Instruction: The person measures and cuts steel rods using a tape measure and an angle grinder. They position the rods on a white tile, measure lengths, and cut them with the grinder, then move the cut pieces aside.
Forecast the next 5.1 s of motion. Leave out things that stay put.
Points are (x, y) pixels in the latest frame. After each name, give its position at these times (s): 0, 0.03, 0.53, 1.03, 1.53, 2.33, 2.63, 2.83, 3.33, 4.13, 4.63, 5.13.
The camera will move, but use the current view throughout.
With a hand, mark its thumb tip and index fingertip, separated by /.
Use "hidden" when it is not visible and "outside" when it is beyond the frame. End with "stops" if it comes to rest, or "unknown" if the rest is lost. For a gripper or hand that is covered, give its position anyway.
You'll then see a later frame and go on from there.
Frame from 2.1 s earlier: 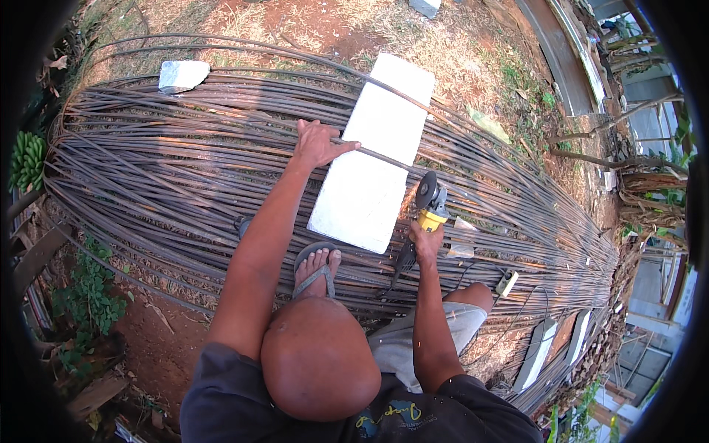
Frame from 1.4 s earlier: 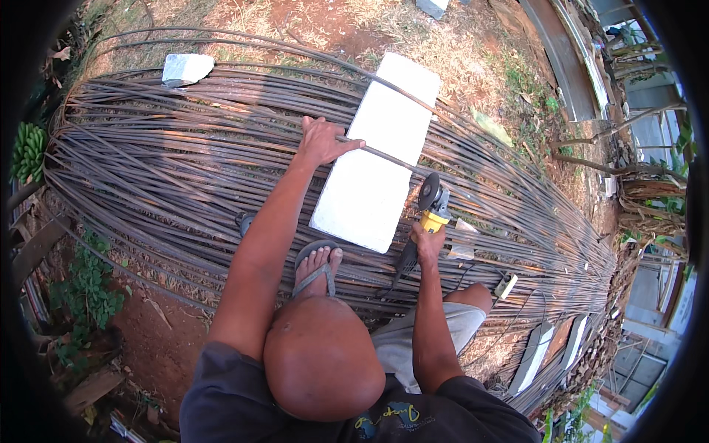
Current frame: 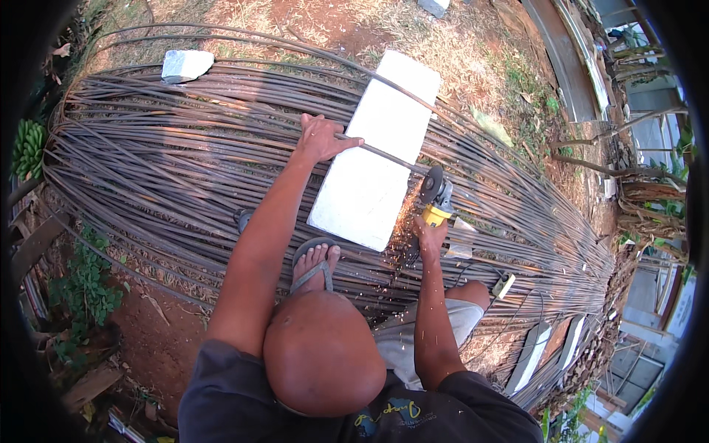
yellow angle grinder: (435, 214) (435, 213) (434, 212) (434, 212) (432, 215) (433, 216) (435, 213) (434, 215) (433, 213) (437, 220) (436, 238) (438, 251)
steel rod: (279, 115) (278, 115) (276, 109) (272, 112) (277, 111) (274, 112) (275, 111) (272, 112) (273, 115) (282, 117) (313, 115) (343, 164)
left hand: (362, 147)/(336, 134) (362, 147)/(336, 133) (363, 142)/(337, 130) (363, 143)/(337, 128) (363, 142)/(336, 128) (364, 142)/(337, 127) (364, 143)/(337, 129) (363, 143)/(337, 129) (362, 143)/(335, 129) (361, 141)/(334, 127) (351, 146)/(328, 127) (296, 174)/(272, 158)
right hand: (417, 217)/(428, 212) (417, 217)/(427, 212) (417, 215)/(426, 210) (416, 216)/(428, 209) (416, 220)/(427, 214) (416, 221)/(427, 215) (417, 219)/(429, 213) (416, 219)/(428, 212) (418, 219)/(428, 214) (420, 225)/(430, 219) (419, 242)/(429, 237) (422, 252)/(432, 246)

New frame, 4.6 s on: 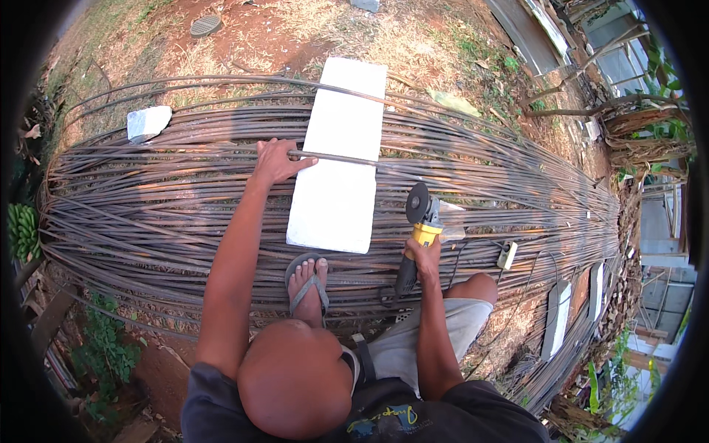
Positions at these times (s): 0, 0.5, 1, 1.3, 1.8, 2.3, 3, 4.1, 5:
yellow angle grinder: (424, 233) (430, 244) (435, 235) (438, 254) (437, 270) (440, 263) (424, 226) (418, 218) (423, 212)
steel rod: (235, 150) (182, 173) hidden hidden (237, 5) (202, 79) stops
long steel rod: (280, 80) (280, 80) (280, 80) (280, 80) (280, 80) (303, 95) (293, 157) stops
left hand: (318, 164)/(293, 151) (266, 202)/(240, 193) unknown
right hand: (408, 240)/(418, 232) (415, 249)/(423, 241) (420, 239)/(429, 231) (425, 255)/(435, 248) (421, 273)/(432, 267) (422, 265)/(433, 260) (411, 231)/(419, 223) (408, 222)/(415, 213) (407, 219)/(416, 212)

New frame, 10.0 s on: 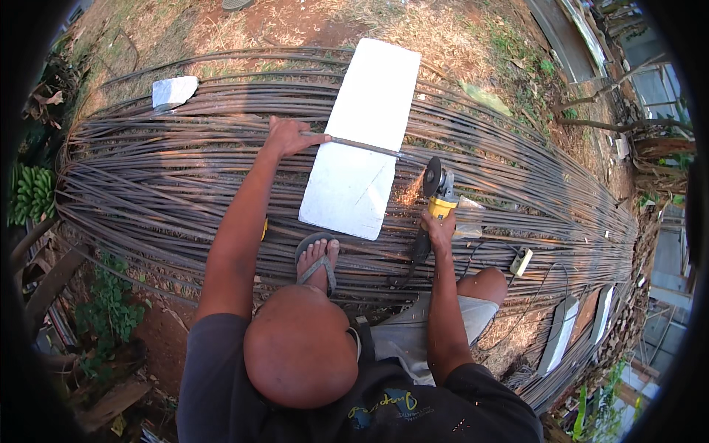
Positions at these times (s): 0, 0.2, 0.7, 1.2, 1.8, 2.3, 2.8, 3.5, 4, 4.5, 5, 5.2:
yellow angle grinder: (441, 206) (439, 207) (441, 206) (438, 209) (441, 207) (441, 208) (443, 206) (444, 204) (441, 215) (506, 223) (514, 240) (520, 246)
left hand: (331, 143)/(305, 130) (331, 143)/(304, 131) (332, 143)/(305, 132) (331, 144)/(305, 131) (331, 144)/(306, 129) (331, 144)/(306, 130) (331, 143)/(306, 129) (331, 143)/(305, 128) (329, 146)/(305, 133) (326, 134)/(313, 124) (457, 270)/(450, 250) (472, 266)/(464, 251)
right hand: (423, 211)/(433, 204) (422, 212)/(433, 205) (424, 211)/(435, 204) (423, 215)/(433, 208) (424, 213)/(434, 206) (425, 213)/(435, 206) (427, 213)/(437, 205) (428, 211)/(437, 203) (426, 219)/(433, 213) (498, 220)/(501, 214) (510, 235)/(507, 232) (520, 241)/(517, 239)

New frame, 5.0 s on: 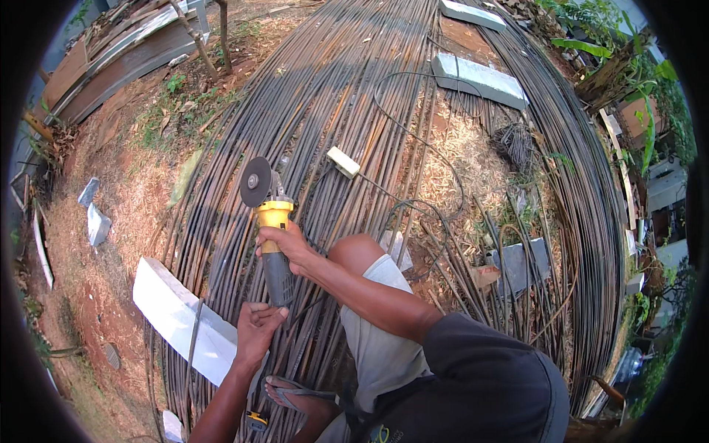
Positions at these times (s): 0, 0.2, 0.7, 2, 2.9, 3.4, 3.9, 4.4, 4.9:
yellow angle grinder: (273, 221) (286, 207) (293, 206) (319, 196) (296, 210) (302, 205) (297, 210) (284, 213) (277, 220)
left hand: (282, 311)/(267, 308) (291, 283)/(278, 286) (292, 277)/(275, 279) (368, 303)/(374, 301) (386, 308)/(384, 305) (383, 309)/(380, 305) (375, 306)/(372, 300) (303, 330)/(296, 337) (309, 279)/(286, 270)
right hand: (259, 235)/(262, 230) (271, 217)/(274, 213) (277, 211)/(280, 209) (304, 205)/(304, 205) (283, 215)/(284, 216) (288, 212)/(288, 214) (289, 213)/(290, 213) (271, 223)/(275, 214) (262, 236)/(266, 218)

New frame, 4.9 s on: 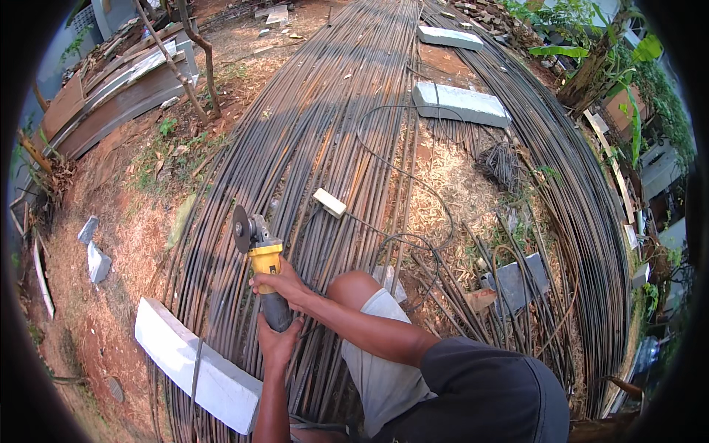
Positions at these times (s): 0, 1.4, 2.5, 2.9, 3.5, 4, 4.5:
yellow angle grinder: (266, 266) (267, 255) (269, 250) (267, 252) (379, 178) (457, 231) (460, 253)
left hand: (300, 320)/(279, 312) (290, 337)/(276, 324) (278, 333)/(261, 317) (274, 332)/(264, 318) outside/(217, 442) (240, 435)/(237, 435) (240, 430)/(237, 430)
right hand: (252, 281)/(256, 264) (268, 300)/(254, 284) (264, 281)/(254, 277) (265, 279)/(254, 276) (350, 193)/(357, 180) (437, 234)/(445, 241) (438, 266)/(454, 270)

